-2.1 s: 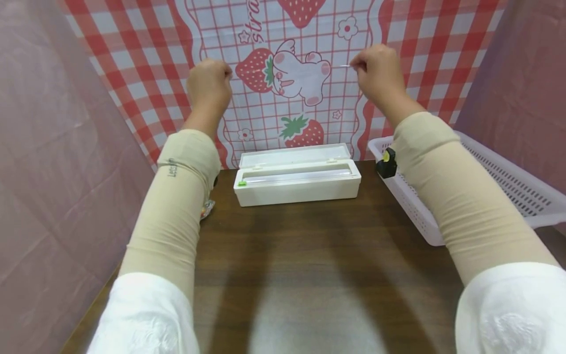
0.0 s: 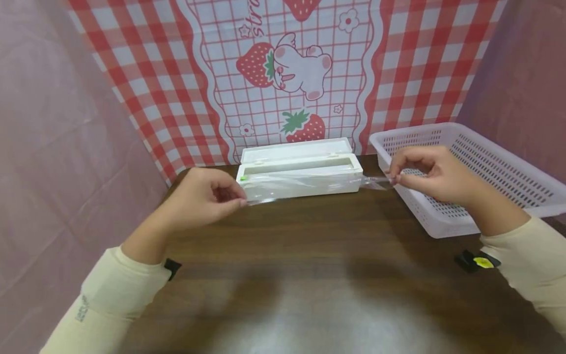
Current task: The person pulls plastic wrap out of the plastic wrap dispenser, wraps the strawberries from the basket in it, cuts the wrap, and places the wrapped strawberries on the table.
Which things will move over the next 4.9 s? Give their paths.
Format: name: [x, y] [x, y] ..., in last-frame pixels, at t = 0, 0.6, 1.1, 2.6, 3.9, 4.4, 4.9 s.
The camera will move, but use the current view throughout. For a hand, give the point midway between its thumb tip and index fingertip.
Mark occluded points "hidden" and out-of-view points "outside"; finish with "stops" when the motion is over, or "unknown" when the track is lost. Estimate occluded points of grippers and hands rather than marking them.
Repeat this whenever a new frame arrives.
clear plastic wrap sheet: [308, 185] [305, 225] stops
left hand: [251, 203] [257, 273] [260, 286] [310, 268] stops
right hand: [396, 179] [378, 257] [375, 271] [436, 173] unknown

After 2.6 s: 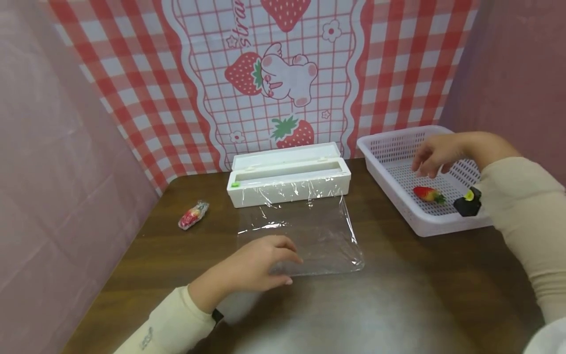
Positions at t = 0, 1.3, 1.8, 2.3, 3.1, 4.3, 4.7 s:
red strawberry with green leaves: [428, 195] hidden hidden hidden [426, 174] [376, 186] [349, 204]

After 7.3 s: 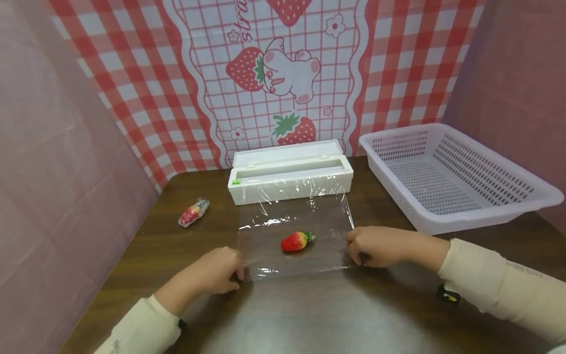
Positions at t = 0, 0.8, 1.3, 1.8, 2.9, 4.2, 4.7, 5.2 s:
clear plastic wrap sheet: [296, 228] [295, 223] [295, 222] [296, 220] [295, 222] [296, 213] stops
red strawberry with green leaves: [296, 241] [296, 241] [296, 241] [295, 237] [295, 243] [299, 234] [297, 224] [296, 224]
left hand: [243, 281] [240, 255] [240, 231] [244, 232] [264, 234] [284, 229] [279, 220] [281, 217]
right hand: [368, 263] [360, 233] [355, 222] [356, 221] [342, 226] [322, 227] [325, 219] [319, 211]

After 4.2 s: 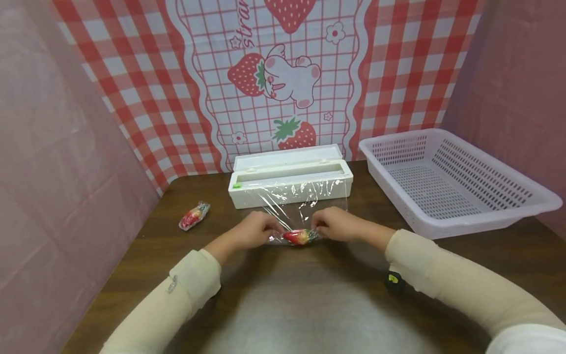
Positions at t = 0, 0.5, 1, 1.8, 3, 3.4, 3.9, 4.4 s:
clear plastic wrap sheet: [296, 216] [296, 213] [296, 213] [295, 211] [292, 210] [295, 206] [294, 206] [285, 208]
red strawberry with green leaves: [299, 237] [297, 228] [296, 227] [296, 219] [295, 212] [295, 209] [293, 208] [290, 208]
left hand: [284, 232] [280, 223] [281, 220] [283, 220] [278, 212] [293, 208] [292, 206] [282, 194]
right hand: [322, 231] [325, 222] [319, 215] [320, 213] [316, 206] [306, 207] stops

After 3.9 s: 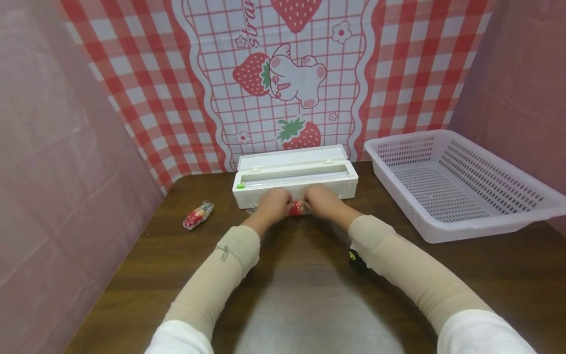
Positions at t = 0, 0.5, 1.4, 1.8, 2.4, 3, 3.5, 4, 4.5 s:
clear plastic wrap sheet: [298, 206] [289, 209] [275, 211] [281, 206] stops
green sliding cutter tab: [241, 186] [241, 186] [241, 186] [241, 186] [237, 190] [237, 191] [246, 188] [251, 186] [254, 186]
left hand: [296, 206] [286, 194] [255, 187] [252, 185] [250, 188] [248, 192] [251, 187] stops
right hand: [311, 204] [310, 203] [293, 198] [261, 187] [242, 189] [241, 191] [253, 191] [261, 188] [264, 187]

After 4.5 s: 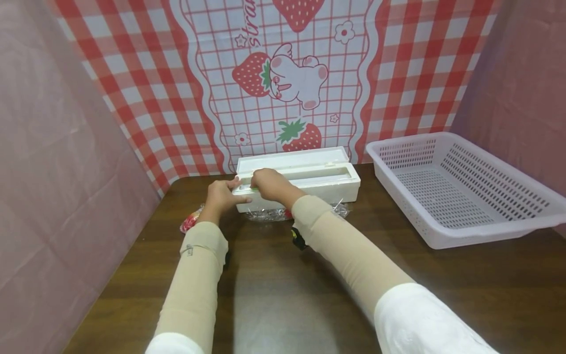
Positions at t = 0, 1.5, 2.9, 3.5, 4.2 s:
green sliding cutter tab: [254, 189] [262, 187] [280, 187] [290, 186] [298, 184]
right hand: [264, 190] [269, 187] [286, 185] [296, 183] [303, 183]

